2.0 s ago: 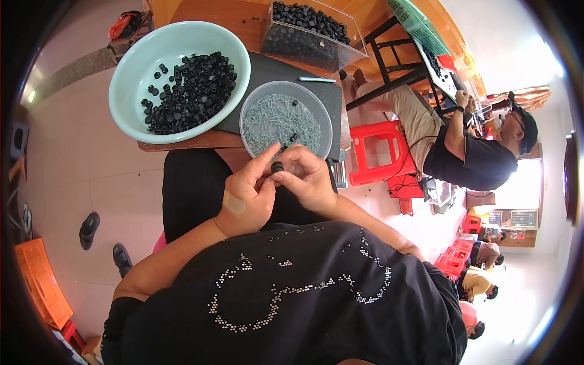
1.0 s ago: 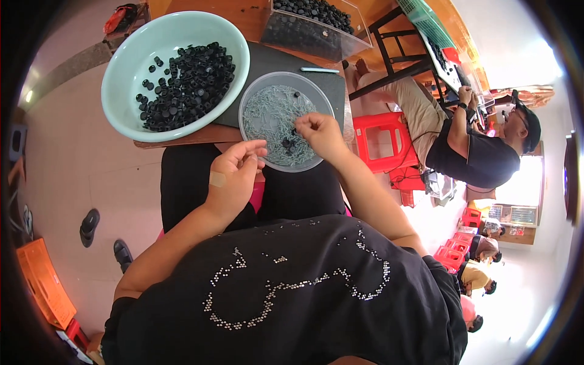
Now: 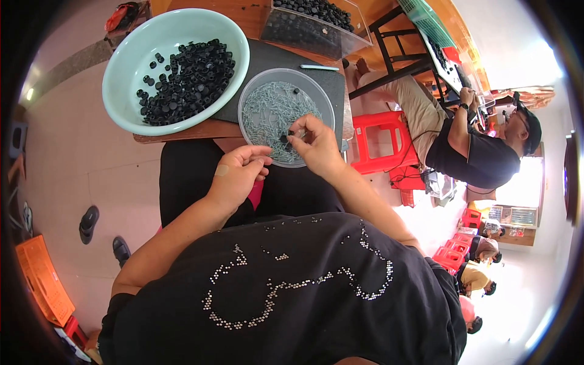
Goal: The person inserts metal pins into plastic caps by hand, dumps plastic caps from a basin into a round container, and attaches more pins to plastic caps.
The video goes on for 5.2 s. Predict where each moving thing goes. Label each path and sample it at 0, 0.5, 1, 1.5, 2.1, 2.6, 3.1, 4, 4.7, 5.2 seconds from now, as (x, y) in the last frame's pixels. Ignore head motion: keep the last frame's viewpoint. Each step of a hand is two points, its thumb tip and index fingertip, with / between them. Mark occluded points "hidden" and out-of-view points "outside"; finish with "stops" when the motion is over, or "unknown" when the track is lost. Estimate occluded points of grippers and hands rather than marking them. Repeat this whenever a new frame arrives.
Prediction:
small black plastic cap: (291, 133) (267, 152) (263, 154) (266, 151) (268, 151) (271, 152) (276, 157) stops
right hand: (292, 137)/(297, 130) (286, 154)/(283, 143) (307, 128)/(309, 129) (306, 130)/(306, 126) (284, 151)/(280, 147) (286, 153)/(282, 149) (286, 155)/(287, 150) (284, 151)/(288, 148) (287, 147)/(291, 145) (285, 153)/(287, 150)

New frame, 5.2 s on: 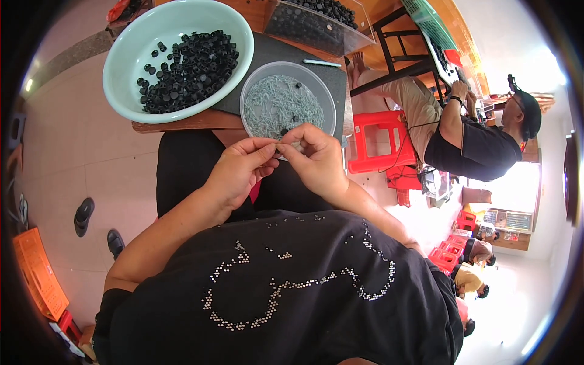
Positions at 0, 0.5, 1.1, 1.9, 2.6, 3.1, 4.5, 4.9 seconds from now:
small black plastic cap: (276, 148) (275, 149) (263, 137) (273, 145) (273, 148) (277, 150) stops
small black plastic cap: hidden (285, 133) (284, 130) (285, 139) (286, 149) stops
left hand: (273, 143)/(280, 142) (271, 142)/(280, 142) (257, 131)/(264, 129) (269, 135)/(282, 138) (271, 142)/(277, 139) (271, 143)/(276, 141) (271, 143)/(283, 136) (273, 142)/(284, 136)
right hand: (287, 144)/(290, 141) (285, 145)/(284, 142) (291, 136)/(293, 126) (280, 150)/(278, 133) (292, 152)/(290, 142) stops

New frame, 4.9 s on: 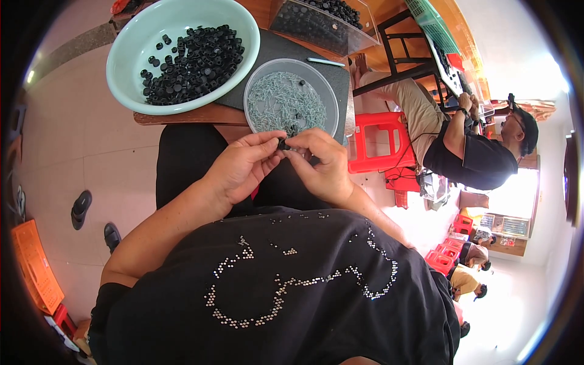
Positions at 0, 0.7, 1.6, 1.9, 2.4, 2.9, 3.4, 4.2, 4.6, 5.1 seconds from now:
small black plastic cap: (281, 143) (284, 141) (285, 144) (284, 146) (280, 146) (284, 147) (291, 135) hidden hidden hidden
left hand: (276, 137)/(287, 132) (278, 137)/(286, 129) (287, 148)/(294, 136) (282, 149)/(290, 137) (277, 148)/(287, 136) (275, 144)/(288, 125) (278, 163)/(286, 158) (275, 163)/(283, 159) (274, 164)/(283, 161) (265, 153)/(275, 150)
right hand: (294, 150)/(294, 139) (299, 147)/(299, 141) (295, 149)/(297, 144) (291, 150)/(290, 143) (284, 151)/(286, 148) (286, 154)/(292, 143) (289, 147)/(296, 132) (314, 115)/(314, 111) (299, 137)/(300, 131) (304, 119)/(302, 110)

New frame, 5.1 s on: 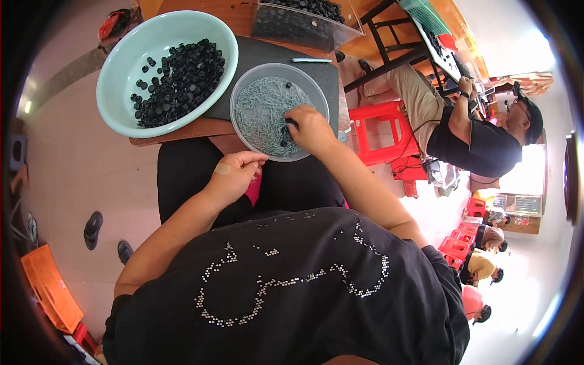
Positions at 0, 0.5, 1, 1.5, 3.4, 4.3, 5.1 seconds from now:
light teal plastic basin: (167, 74) (167, 74) (167, 74) (167, 74) (124, 146) (118, 140) (139, 121)
left hand: (258, 162)/(268, 157) (247, 152)/(255, 141) (148, 68)/(160, 57) (212, 64)/(179, 49) (140, 190)/(145, 185) (143, 177)/(152, 172) (148, 178)/(148, 176)
right hand: (295, 122)/(292, 114) (287, 135)/(285, 123) (311, 131)/(309, 121) (316, 174)/(313, 168) (312, 184)/(312, 173) stops

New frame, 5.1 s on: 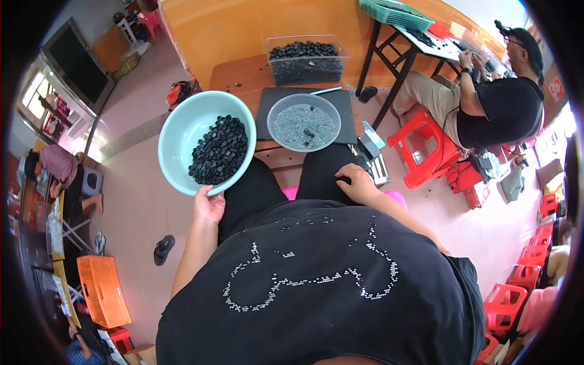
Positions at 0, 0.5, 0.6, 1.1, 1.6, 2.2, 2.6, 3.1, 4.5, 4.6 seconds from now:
light teal plastic basin: (207, 143) (255, 140) (271, 143) (246, 123) (262, 108) (279, 101) (276, 91) (261, 89) (231, 108) (231, 108)
handful of black plastic caps: hidden hidden hidden hidden hidden hidden (286, 108) (290, 111) (304, 113) (304, 113)
left hand: (213, 184)/(214, 183) (232, 187)/(236, 185) (239, 188)/(242, 186) (231, 173)/(235, 169) (249, 153)/(253, 152) (260, 140)/(264, 140) (260, 127)/(264, 128) (251, 124)/(252, 125) (282, 144)/(289, 146) (295, 144)/(302, 145)
right hand: (343, 181)/(341, 174) (333, 188)/(330, 169) (328, 186)/(325, 169) (307, 135)/(311, 120) (274, 112)/(276, 95) (282, 138)/(277, 120) (282, 119)/(283, 117) (290, 119)/(289, 116) (306, 144)/(305, 136) (298, 153)/(298, 143)

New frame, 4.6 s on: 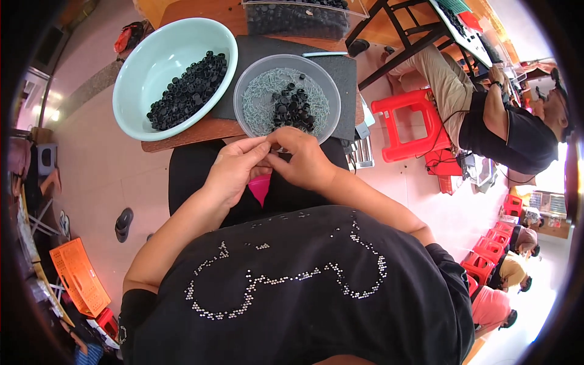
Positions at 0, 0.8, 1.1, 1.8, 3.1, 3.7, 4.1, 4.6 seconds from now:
left hand: (268, 140)/(278, 138) (262, 150)/(268, 146) (264, 146)/(268, 146) (272, 147)/(278, 149) (258, 133)/(268, 132) (265, 135)/(272, 133) (265, 136)/(271, 134) (262, 135)/(272, 129)
right hand: (273, 154)/(272, 140) (305, 128)/(306, 127) (306, 121)/(308, 118) (293, 131)/(296, 128) (283, 133)/(280, 129) (282, 139)/(283, 138) (281, 142)/(279, 137) (279, 141)/(274, 132)

